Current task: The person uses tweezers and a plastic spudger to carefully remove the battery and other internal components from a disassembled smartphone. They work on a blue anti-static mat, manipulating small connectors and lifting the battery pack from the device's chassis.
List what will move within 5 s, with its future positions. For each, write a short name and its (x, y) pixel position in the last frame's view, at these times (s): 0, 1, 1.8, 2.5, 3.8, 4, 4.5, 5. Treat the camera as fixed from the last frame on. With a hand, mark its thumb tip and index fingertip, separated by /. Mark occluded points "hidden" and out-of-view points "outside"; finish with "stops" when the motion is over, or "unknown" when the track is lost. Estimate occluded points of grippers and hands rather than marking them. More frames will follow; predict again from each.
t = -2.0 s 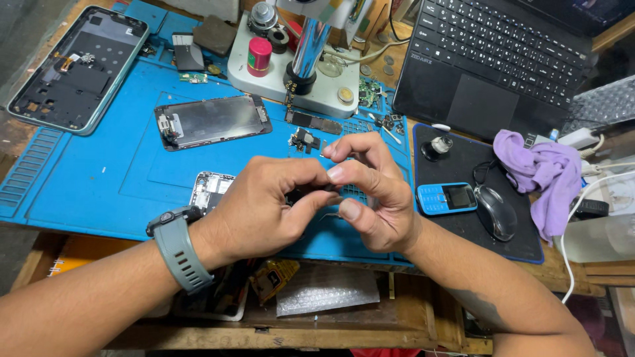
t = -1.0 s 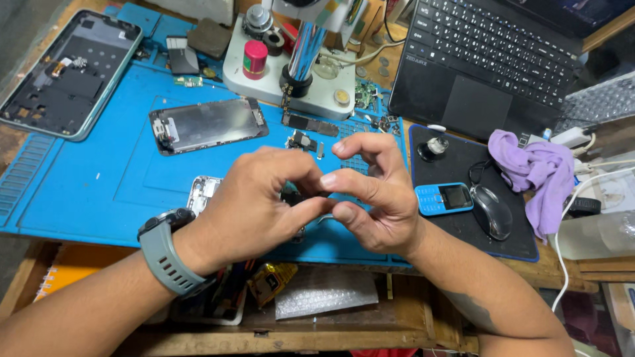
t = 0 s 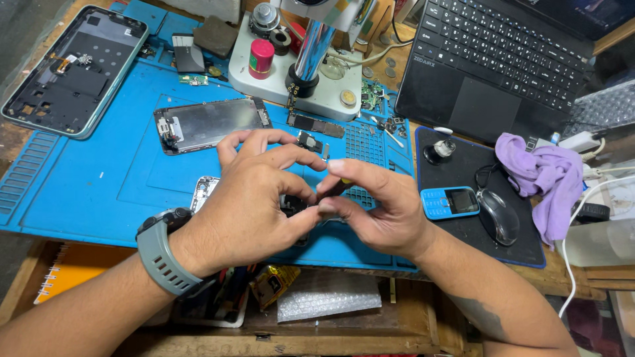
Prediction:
open smartphone chassis with battery: (248, 208) (263, 217) (268, 218) (268, 218) (261, 222) stops
black screwdriver with yellow cap: (335, 188) (337, 186) (392, 147) (361, 151) stops
curved metal tweezers: (337, 220) (337, 220) (337, 220) (354, 222) (340, 196) stops
left hand: (317, 218)/(310, 207) (292, 251)/(285, 192) (298, 191)/(293, 179) (282, 241)/(288, 175) (281, 256)/(286, 180) (281, 256)/(286, 182) stops
right hand: (325, 202)/(329, 162) (331, 197)/(343, 157) (384, 155)/(424, 107) (360, 239)/(362, 223) (345, 204)/(342, 191) stops

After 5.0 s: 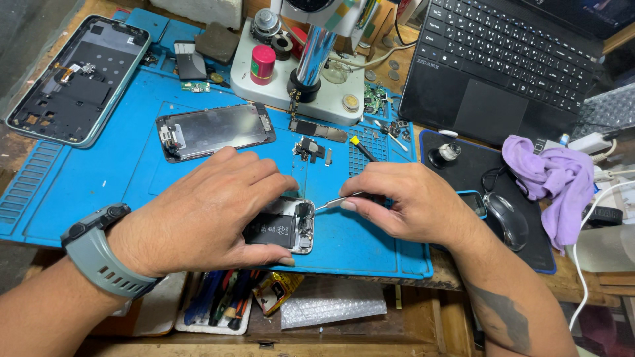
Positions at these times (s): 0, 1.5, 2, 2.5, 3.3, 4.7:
curved metal tweezers: (343, 200) (338, 214) (335, 215) (358, 171) (368, 155) (361, 182)
phone flex cable assembly: (305, 219) (308, 219) (303, 216) (331, 160) (327, 150) (327, 150)
left hand: (284, 262)/(289, 189) (285, 261)/(286, 192) (283, 263)/(287, 193) (284, 261)/(286, 195) (284, 260)/(286, 186) (259, 257)/(254, 190)
right hand: (348, 209)/(344, 197) (341, 223)/(341, 213) (343, 224)/(341, 211) (366, 175)/(370, 166) (366, 161)/(374, 147) (354, 193)/(361, 174)

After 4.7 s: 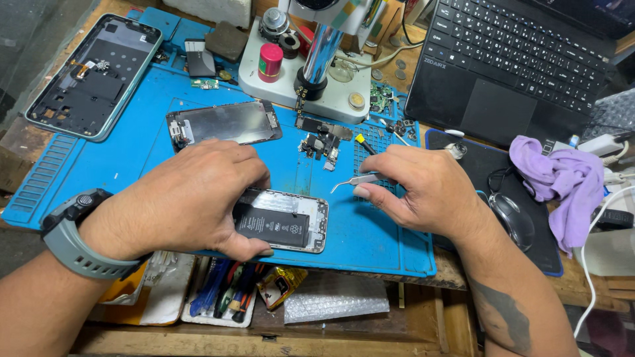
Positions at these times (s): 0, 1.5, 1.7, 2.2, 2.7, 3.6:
curved metal tweezers: (364, 179) (343, 213) stops
left hand: (263, 254)/(259, 187) (275, 258)/(284, 197) stops
right hand: (358, 191)/(365, 172) (346, 216)/(356, 204) (346, 218)/(355, 206) stops

